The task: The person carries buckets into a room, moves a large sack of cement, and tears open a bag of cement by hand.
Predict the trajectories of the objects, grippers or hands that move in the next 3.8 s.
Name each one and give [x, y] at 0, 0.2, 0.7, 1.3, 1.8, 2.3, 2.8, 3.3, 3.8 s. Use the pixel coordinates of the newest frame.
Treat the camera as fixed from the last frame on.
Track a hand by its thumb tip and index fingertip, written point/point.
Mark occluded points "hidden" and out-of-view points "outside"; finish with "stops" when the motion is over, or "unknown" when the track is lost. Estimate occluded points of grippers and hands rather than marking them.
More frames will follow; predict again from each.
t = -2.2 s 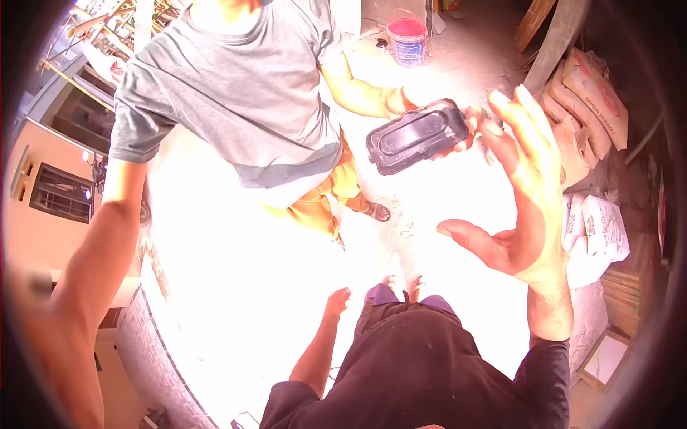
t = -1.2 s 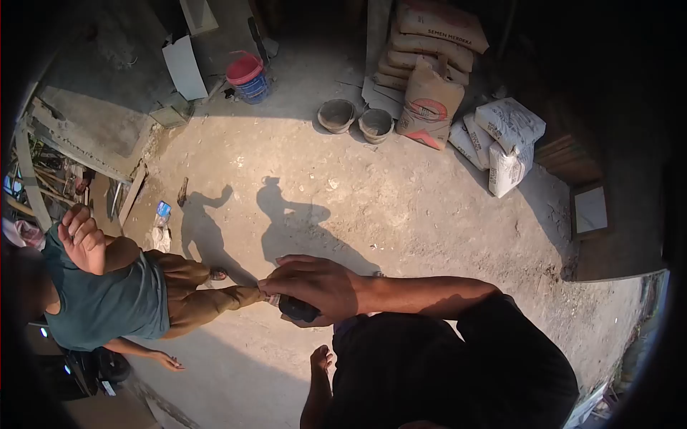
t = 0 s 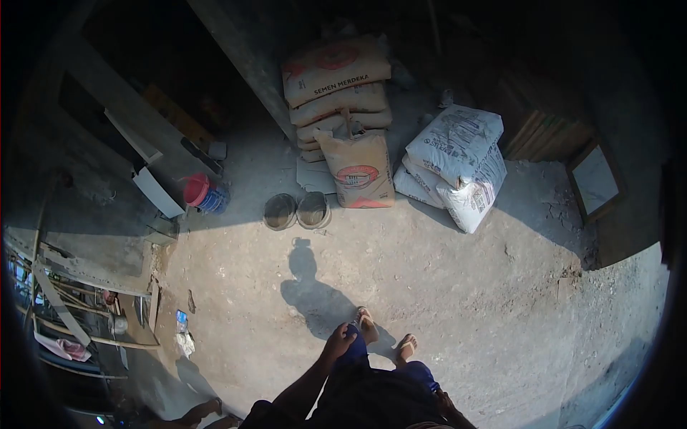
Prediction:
black mortar bucket: [280, 210] [280, 210] [280, 210] [280, 210] [273, 216] [271, 263] [266, 264] [272, 173] [356, 82]
black mortar bucket: [313, 209] [313, 209] [313, 209] [313, 209] [313, 209] [313, 209] [329, 205] [446, 201] [522, 221]
left hand: [356, 332]/[346, 321] [327, 321]/[312, 312] [302, 204]/[299, 206] [282, 188]/[274, 196] [260, 216]/[262, 218] [253, 261]/[258, 261] [250, 257]/[252, 262] [261, 174]/[254, 171] [334, 66]/[334, 69]
right hand: [430, 395]/[432, 389] [435, 377]/[437, 373] [386, 240]/[391, 236] [381, 233]/[388, 228] [378, 231]/[387, 228] [305, 194]/[302, 182] [317, 198]/[321, 199] [442, 174]/[447, 181] [549, 195]/[547, 199]

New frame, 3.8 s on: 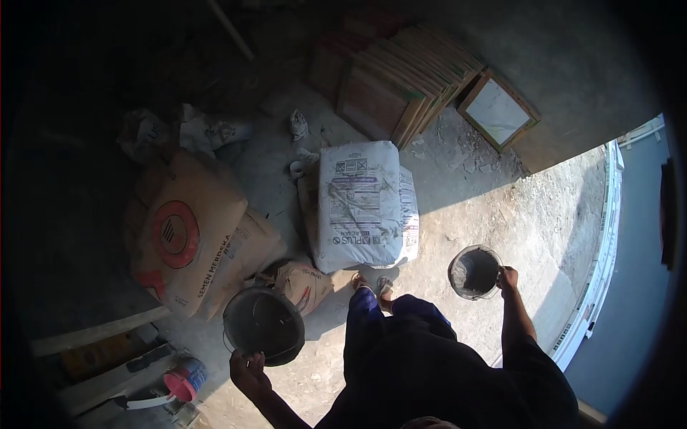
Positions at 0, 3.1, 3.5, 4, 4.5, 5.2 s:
black mortar bucket: [264, 326] [227, 74] [233, 76] [236, 93] [243, 96] [243, 96]
black mortar bucket: [474, 272] [283, 15] [265, 39] [257, 71] stops
left hand: [241, 353]/[240, 350] [223, 62]/[222, 65] [224, 70]/[226, 71] [230, 86]/[231, 87] [247, 83]/[247, 84] [280, 71]/[286, 77]
right hand: [500, 263]/[498, 268] outside [256, 26]/[258, 26] [251, 57]/[253, 57] [257, 60]/[258, 62] [259, 59]/[261, 61]

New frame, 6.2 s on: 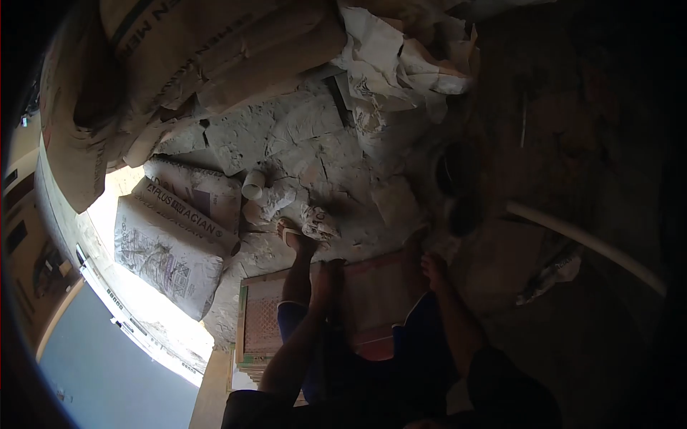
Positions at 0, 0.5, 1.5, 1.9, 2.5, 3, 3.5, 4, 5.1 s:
flat grey concrete block: [395, 202] [395, 202] [393, 202] [362, 193] [306, 172] [307, 171] [308, 172] [301, 175] [268, 186]
white paper scrap: [274, 202] [274, 202] [274, 202] [274, 202] [274, 202] [276, 206] [274, 222] [273, 233] [273, 233]
white plastic cup: [253, 184] [253, 184] [253, 184] [253, 184] [253, 184] [256, 194] [247, 231] [247, 231] hidden
left hand: [342, 267]/[340, 257] [371, 207]/[369, 196] [368, 201]/[367, 193] [327, 194]/[326, 184] [276, 195]/[275, 193] [255, 206]/[259, 207] [260, 231]/[264, 229] [284, 199]/[278, 190] [236, 324]/[207, 306]
right hand: [425, 254]/[426, 250] [424, 216]/[421, 217] [427, 199]/[422, 205] [399, 186]/[396, 189] [329, 150]/[333, 154] [327, 151]/[334, 154] [328, 151]/[334, 152] [314, 154]/[322, 151] [323, 312]/[332, 289]

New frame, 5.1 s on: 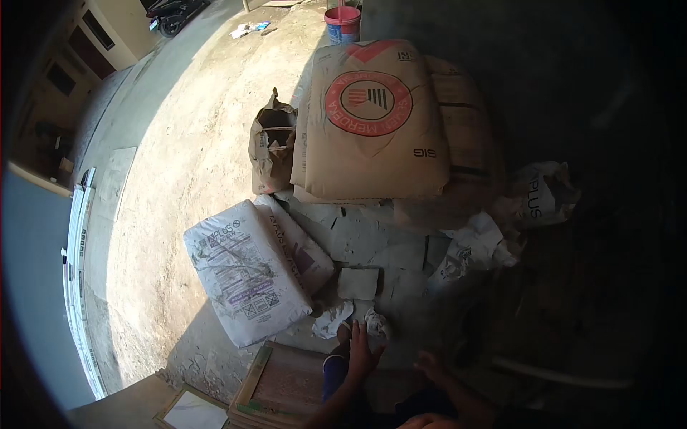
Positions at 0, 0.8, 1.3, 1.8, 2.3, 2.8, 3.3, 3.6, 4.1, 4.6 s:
left hand: [384, 344]/[368, 325] [347, 404]/[344, 397] [378, 427]/[361, 426] outside [280, 280]/[269, 268] [309, 175]/[291, 186] [321, 169]/[315, 184] [320, 167]/[322, 178] [312, 174]/[318, 177] [307, 172]/[315, 177]
right hand: [416, 361]/[421, 351] [434, 396]/[435, 387] [463, 399]/[457, 391] [445, 394]/[438, 388] [457, 241]/[453, 241] [447, 179]/[447, 185] [438, 164]/[438, 170] [436, 167]/[439, 171] [446, 172]/[448, 171] [436, 164]/[439, 164]

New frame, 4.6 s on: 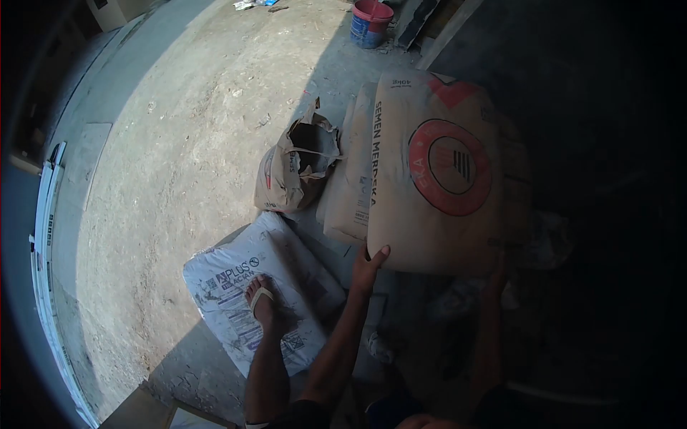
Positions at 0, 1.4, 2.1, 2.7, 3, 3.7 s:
brown Semen Merdeka cement sack: [440, 172] [432, 176] [420, 193] [424, 223] [400, 230] [353, 262]
left hand: [386, 246]/[379, 239] [364, 236]/[367, 233] [323, 226]/[338, 218] [352, 305]/[357, 290] [355, 303]/[334, 297] [293, 289]/[280, 283]
right hand: [502, 251]/[498, 243] [496, 255]/[488, 249] [452, 281]/[452, 269] [473, 307]/[473, 290] [462, 320]/[466, 296] [409, 321]/[418, 308]

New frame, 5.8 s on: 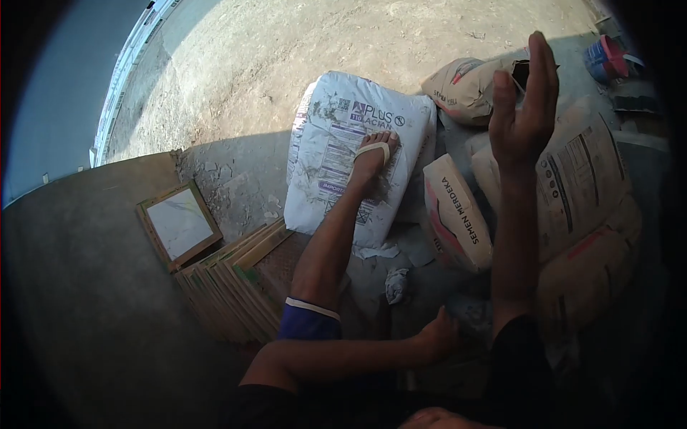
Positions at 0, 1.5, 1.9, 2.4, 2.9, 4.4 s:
brown Semen Merdeka cement sack: [456, 214] [467, 205] [473, 212] [465, 216] [478, 211] [474, 216]
left hand: [426, 254]/[433, 235] [449, 325]/[457, 307] [453, 223]/[440, 210] [455, 179]/[447, 170] [457, 167]/[455, 156] [466, 348]/[473, 331]
right hand: [502, 71]/[533, 39] [473, 217]/[491, 198] [479, 237]/[508, 218] [470, 241]/[496, 234] [496, 240]/[512, 235] [501, 256]/[502, 252]

